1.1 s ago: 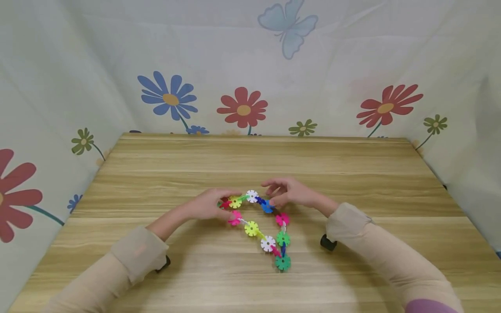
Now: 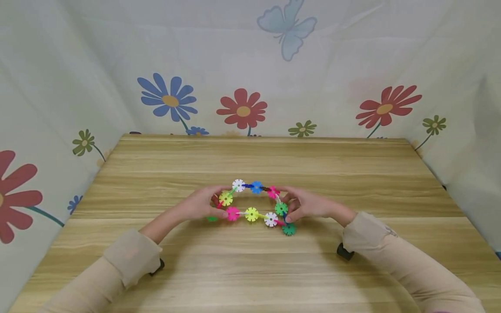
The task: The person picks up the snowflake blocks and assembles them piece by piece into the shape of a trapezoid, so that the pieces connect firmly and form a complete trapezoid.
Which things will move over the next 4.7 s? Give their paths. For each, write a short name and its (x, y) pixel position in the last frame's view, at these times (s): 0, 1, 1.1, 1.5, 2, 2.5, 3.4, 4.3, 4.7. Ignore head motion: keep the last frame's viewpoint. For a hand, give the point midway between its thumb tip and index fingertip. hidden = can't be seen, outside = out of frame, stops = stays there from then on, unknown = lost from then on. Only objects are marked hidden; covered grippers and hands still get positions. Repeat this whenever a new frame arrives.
colorful snowflake block trapezoid: (254, 203) (266, 191) (267, 188) (277, 182) stops
left hand: (228, 200) (240, 189) (243, 186) (253, 181) (257, 179) (256, 180) (266, 181) (269, 187) (269, 191)
right hand: (273, 202) (283, 189) (286, 186) (295, 178) (298, 177) (299, 176) (293, 177) (286, 188) (284, 189)

